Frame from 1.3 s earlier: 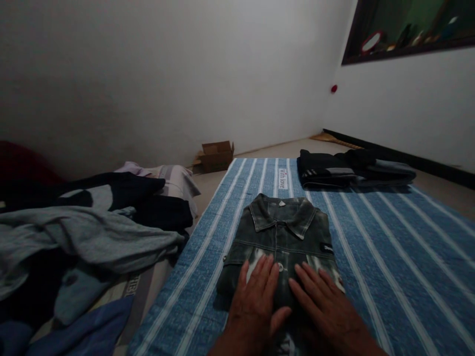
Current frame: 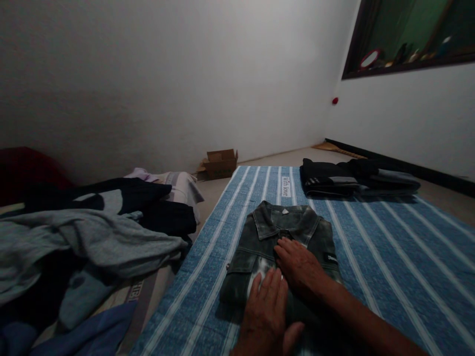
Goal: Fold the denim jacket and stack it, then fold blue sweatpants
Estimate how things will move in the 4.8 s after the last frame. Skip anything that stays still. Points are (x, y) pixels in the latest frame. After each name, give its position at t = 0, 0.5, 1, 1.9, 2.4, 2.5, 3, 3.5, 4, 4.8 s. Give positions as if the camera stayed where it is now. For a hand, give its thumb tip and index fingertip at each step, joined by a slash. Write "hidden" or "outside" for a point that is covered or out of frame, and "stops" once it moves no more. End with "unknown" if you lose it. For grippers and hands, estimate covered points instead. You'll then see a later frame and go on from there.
left hand: (300, 326)/(290, 284) (308, 328)/(290, 284) (299, 297)/(288, 268) (290, 291)/(284, 268) stops

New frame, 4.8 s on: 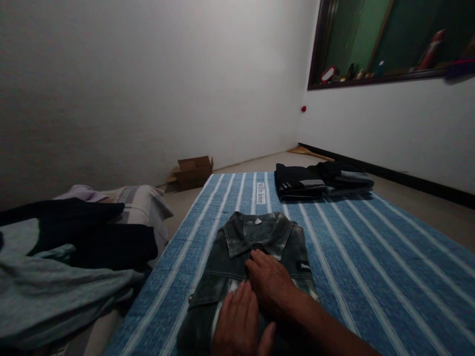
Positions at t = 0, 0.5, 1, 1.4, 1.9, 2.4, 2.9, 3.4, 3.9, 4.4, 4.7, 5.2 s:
left hand: (263, 319)/(260, 295) (264, 319)/(259, 294) (265, 319)/(260, 294) (265, 319)/(260, 293) (263, 319)/(259, 294) (264, 321)/(257, 294) (262, 330)/(258, 298) (204, 266)/(201, 267) (218, 260)/(204, 280) (223, 260)/(219, 275) (224, 261)/(224, 268) (223, 260)/(224, 267)
right hand: (251, 277)/(246, 268) (251, 276)/(246, 270) (251, 277)/(246, 270) (251, 277)/(246, 269) (251, 277)/(246, 269) (251, 275)/(247, 273) (257, 282)/(251, 285) (314, 279)/(312, 266) (311, 273)/(313, 268) unknown

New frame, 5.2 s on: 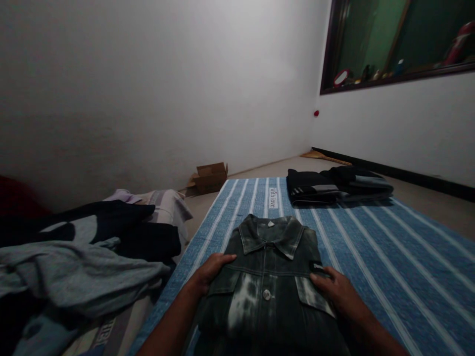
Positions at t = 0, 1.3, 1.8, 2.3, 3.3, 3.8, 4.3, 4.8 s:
dark green denim jacket: (267, 280) (282, 250) (312, 172) (310, 178) (311, 178) (311, 178) (310, 178) (311, 183)
left hand: (239, 257)/(240, 264) (252, 229)/(250, 233) (284, 163)/(283, 165) (292, 169)/(292, 171) (294, 174)/(290, 174) (296, 175)/(290, 170) (295, 179)/(286, 176) (281, 217)/(279, 208)
right hand: (311, 271)/(309, 271) (326, 242)/(318, 229) (336, 165)/(333, 159) (330, 168)/(332, 168) (339, 172)/(337, 169) (312, 168)/(315, 168) unknown

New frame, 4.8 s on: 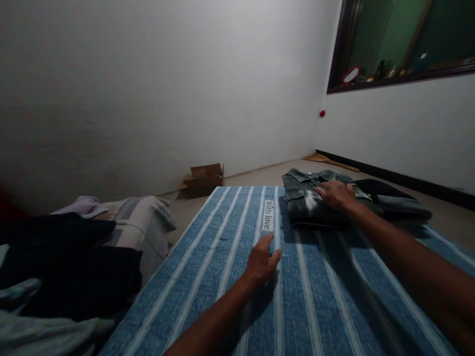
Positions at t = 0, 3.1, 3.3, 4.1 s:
navy garment with light patches: (59, 259) outside outside hidden
left hand: (278, 251)/(276, 235) outside outside outside

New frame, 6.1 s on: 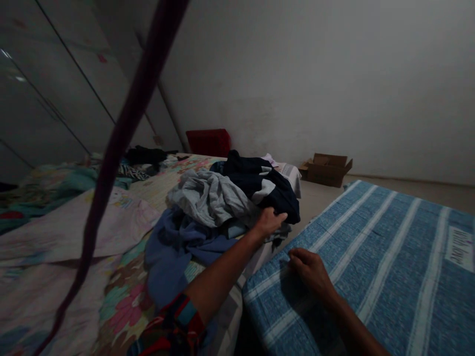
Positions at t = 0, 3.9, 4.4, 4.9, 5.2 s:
blue sweatpants: (178, 252) (318, 315) (310, 321) (311, 317) (329, 331)
left hand: (287, 214)/(285, 218) outside (283, 274)/(287, 260) (264, 251)/(261, 245) (325, 250)/(319, 248)
right hand: (290, 256)/(288, 262) (391, 319)/(386, 330) (382, 304)/(364, 289) (384, 302)/(368, 280) (402, 285)/(394, 268)

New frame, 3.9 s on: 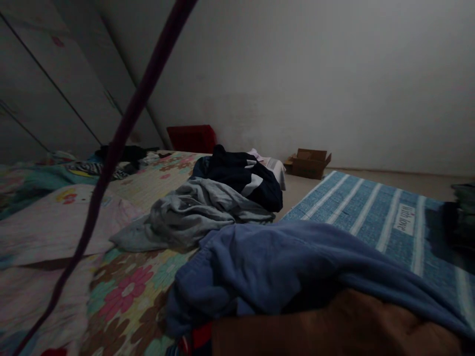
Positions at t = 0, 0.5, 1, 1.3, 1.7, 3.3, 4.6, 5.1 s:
blue sweatpants: (289, 272) (283, 278) (284, 275) (288, 267) (289, 272) (424, 325) (410, 326) (448, 300)
left hand: (400, 347)/(406, 355) (263, 248)/(267, 238) (248, 234)/(245, 230) (294, 222)/(291, 221) (421, 308)/(410, 286) (430, 279)/(421, 282) unknown
right hand: (345, 271)/(342, 280) (340, 263)/(330, 256) (341, 261)/(332, 247) (352, 244)/(349, 235) (394, 266)/(385, 280) outside outside outside

